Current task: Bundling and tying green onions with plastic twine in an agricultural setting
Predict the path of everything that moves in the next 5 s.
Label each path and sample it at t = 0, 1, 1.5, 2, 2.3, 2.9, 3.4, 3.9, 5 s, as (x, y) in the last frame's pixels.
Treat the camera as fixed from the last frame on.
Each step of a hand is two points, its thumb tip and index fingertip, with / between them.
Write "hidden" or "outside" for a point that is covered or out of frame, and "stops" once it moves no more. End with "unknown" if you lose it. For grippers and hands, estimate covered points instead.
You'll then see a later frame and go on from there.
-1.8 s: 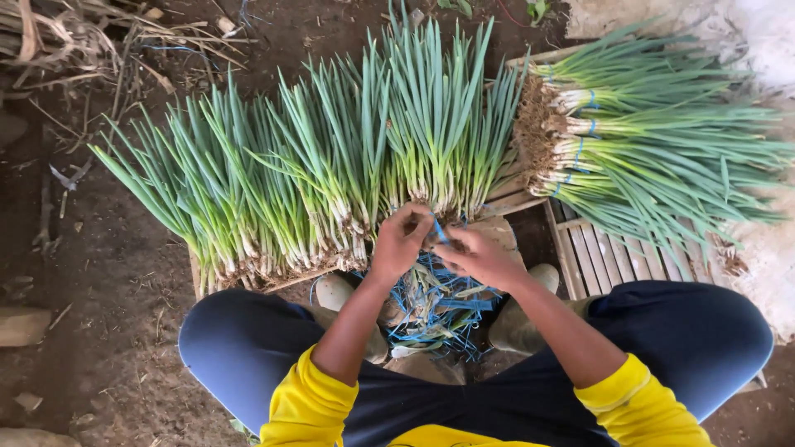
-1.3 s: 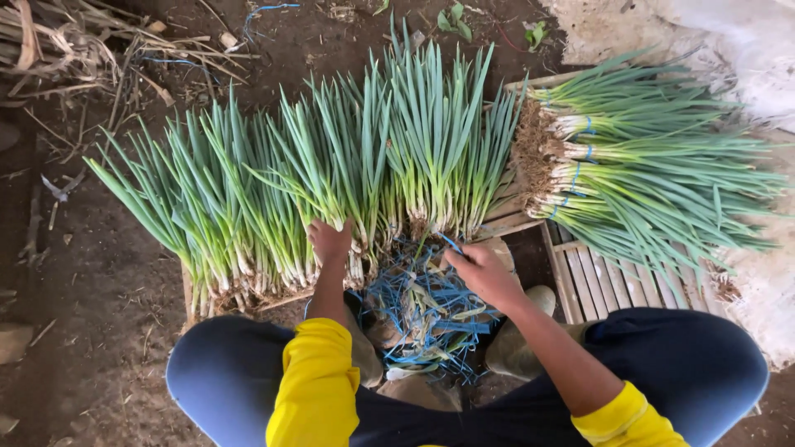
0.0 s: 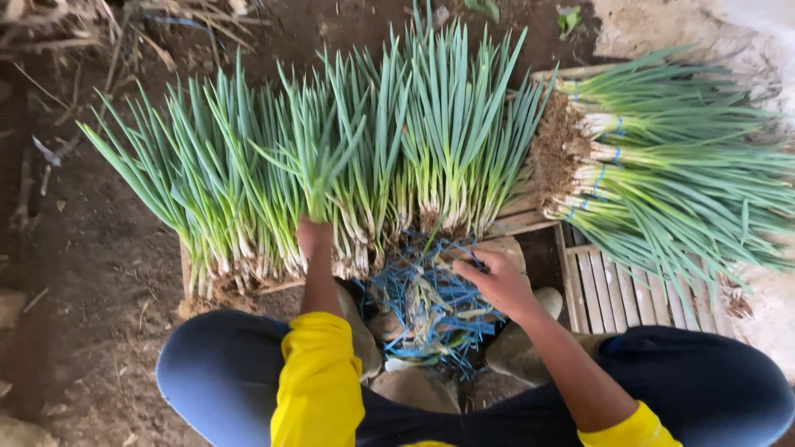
blue plastic twine strip: (465, 255) (452, 257) (450, 264) (447, 269) (452, 269) (480, 236) hidden hidden (480, 263)
large bunch of green onions: (316, 174) (312, 191) (308, 190) (308, 185) (312, 166) (409, 190) (522, 186) (438, 153) (415, 193)
left hand: (323, 221)/(308, 213) (338, 244)/(310, 236) (334, 242)/(310, 235) (326, 221)/(311, 223) (330, 236)/(313, 218) (398, 271)/(367, 239) (471, 269)/(446, 221) (418, 223)/(424, 209) (437, 254)/(411, 230)
right hand: (459, 264)/(457, 269) (450, 270)/(448, 275) (446, 273)/(443, 274) (443, 282)/(441, 286) (444, 276)/(445, 291) (474, 240)/(455, 254) (474, 252)/(463, 241) (482, 259)/(500, 247) (460, 284)/(469, 256)

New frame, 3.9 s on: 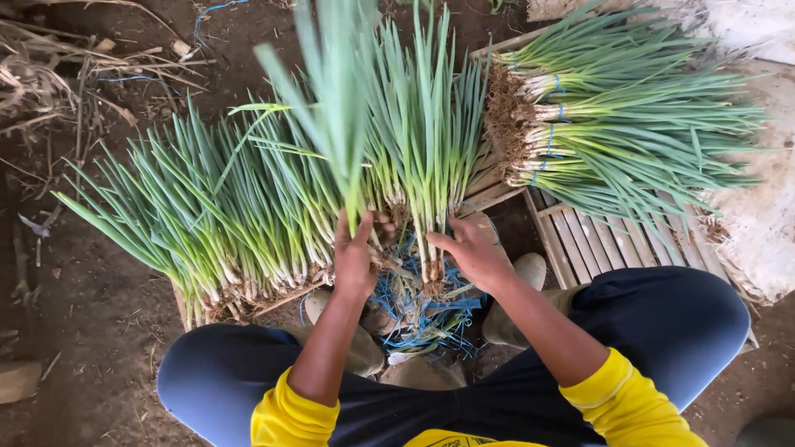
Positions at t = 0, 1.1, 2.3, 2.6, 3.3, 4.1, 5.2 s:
large bunch of green onions: (348, 143) (348, 181) (331, 180) (349, 185) (350, 188) (351, 189) (357, 193)
left hand: (364, 213)/(367, 200) (390, 238)/(366, 222) (384, 226)/(346, 226) (399, 244)/(377, 221) (403, 242)/(385, 218) (398, 242)/(381, 220) (407, 244)/(389, 222)
right hand: (427, 232)/(451, 220) (408, 259)/(412, 232) (407, 249)/(412, 235) (413, 243)/(419, 238) (416, 245)/(407, 224) (414, 246)/(408, 230) (421, 238)/(418, 234)

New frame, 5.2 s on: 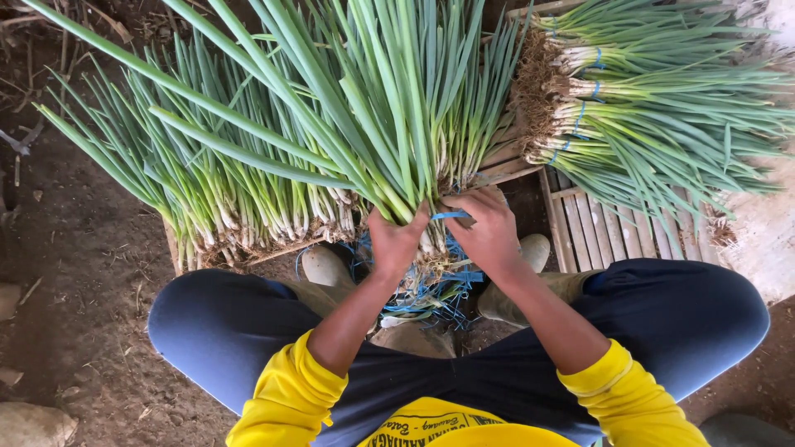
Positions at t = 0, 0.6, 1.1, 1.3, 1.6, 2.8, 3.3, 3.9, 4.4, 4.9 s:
blue plastic twine strip: (450, 216) (454, 188) (444, 211) (435, 213) (434, 223) (430, 225) (439, 208) (460, 188) (461, 192) (506, 173)
large bunch of green onions: (383, 147) (364, 139) (354, 131) (322, 128) (335, 131) (383, 125) (390, 128) (411, 138) (416, 140) (397, 131)
left hand: (428, 208)/(412, 183) (412, 196)/(394, 172) (398, 178)/(365, 181) (380, 164)/(341, 178) (389, 177)/(363, 165) (415, 186)/(369, 167) (416, 200)/(400, 177) (429, 221)/(423, 194) (433, 223)/(432, 214) (417, 210)/(409, 188)
right hand: (444, 203)/(442, 199) (447, 203)/(447, 199) (437, 211)/(430, 202) (435, 217)/(430, 214) (426, 226)/(427, 215) (422, 229)/(432, 202) (435, 208)/(437, 197) (454, 186)/(461, 167) (459, 187)/(460, 182) (498, 169)/(499, 173)

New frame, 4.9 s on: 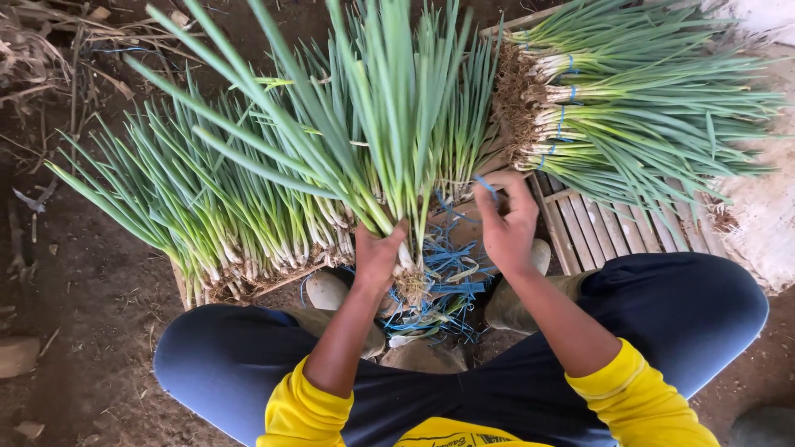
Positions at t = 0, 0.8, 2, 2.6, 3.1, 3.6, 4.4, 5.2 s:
blue plastic twine strip: (486, 186) (418, 236) (427, 218) (436, 225) (431, 226) (432, 229) (447, 213) (443, 222)
large bunch of green onions: (379, 155) (356, 160) (353, 170) (353, 178) (351, 177) (351, 178) (365, 161) (407, 150)
left hand: (406, 229)/(397, 209) (391, 199)/(356, 192) (402, 217)/(407, 222) (411, 226)/(408, 211) (407, 225)/(397, 204) (402, 224)/(393, 204) (400, 213)/(396, 200) (404, 213)/(389, 212)
right hand: (477, 183)/(479, 187) (427, 239)/(430, 216) (432, 231)/(434, 215) (434, 219)/(434, 215) (421, 235)/(430, 223) (430, 228)/(429, 225) (427, 236)/(431, 233) (417, 246)/(432, 216)

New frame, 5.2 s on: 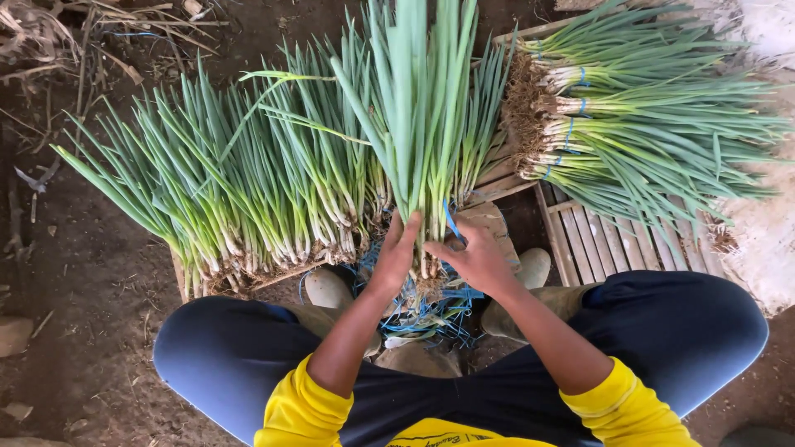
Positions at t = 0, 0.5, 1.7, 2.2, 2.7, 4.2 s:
blue plastic twine strip: (452, 223) (444, 248) hidden hidden hidden (409, 227)
large bunch of green onions: (420, 149) (421, 155) (479, 169) (477, 169) (491, 166) (493, 171)
left hand: (413, 212)/(397, 211) (438, 240)/(428, 221) (450, 270)/(436, 223) (451, 279)/(436, 230) (463, 271)/(435, 244) (447, 262)/(432, 215)
right hand: (425, 246)/(441, 217) (427, 248)/(436, 240) (438, 239)/(439, 210) (434, 247)/(430, 232) (426, 224)/(447, 242) (440, 233)/(434, 215)

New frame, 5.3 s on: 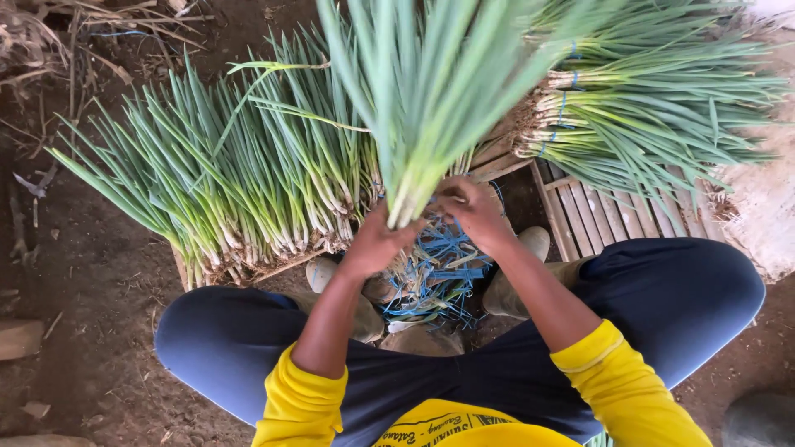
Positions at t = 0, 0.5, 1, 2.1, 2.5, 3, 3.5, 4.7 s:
blue plastic twine strip: hidden hidden hidden (392, 201) (406, 191) (413, 177) (375, 199) hidden
large bunch of green onions: (429, 124) (279, 99) (264, 93) (244, 102) (244, 100) (300, 95) (332, 105) (176, 113)
small bunch of green onions: hidden hidden hidden (351, 167) (366, 136) (402, 105) (383, 121) hidden
left hand: (418, 227)/(412, 206) (310, 161)/(310, 197) (298, 161)/(296, 170) (282, 152)/(288, 150) (285, 155)/(285, 148) (338, 159)/(309, 161) (377, 154)/(343, 160) (228, 148)/(200, 135)
right hand: (441, 195)/(435, 191) (387, 219)/(388, 228) (339, 245)/(350, 235) (391, 210)/(388, 197) (398, 201)/(389, 194) (402, 184)/(407, 168) (381, 208)/(396, 180) (320, 241)/(321, 231)

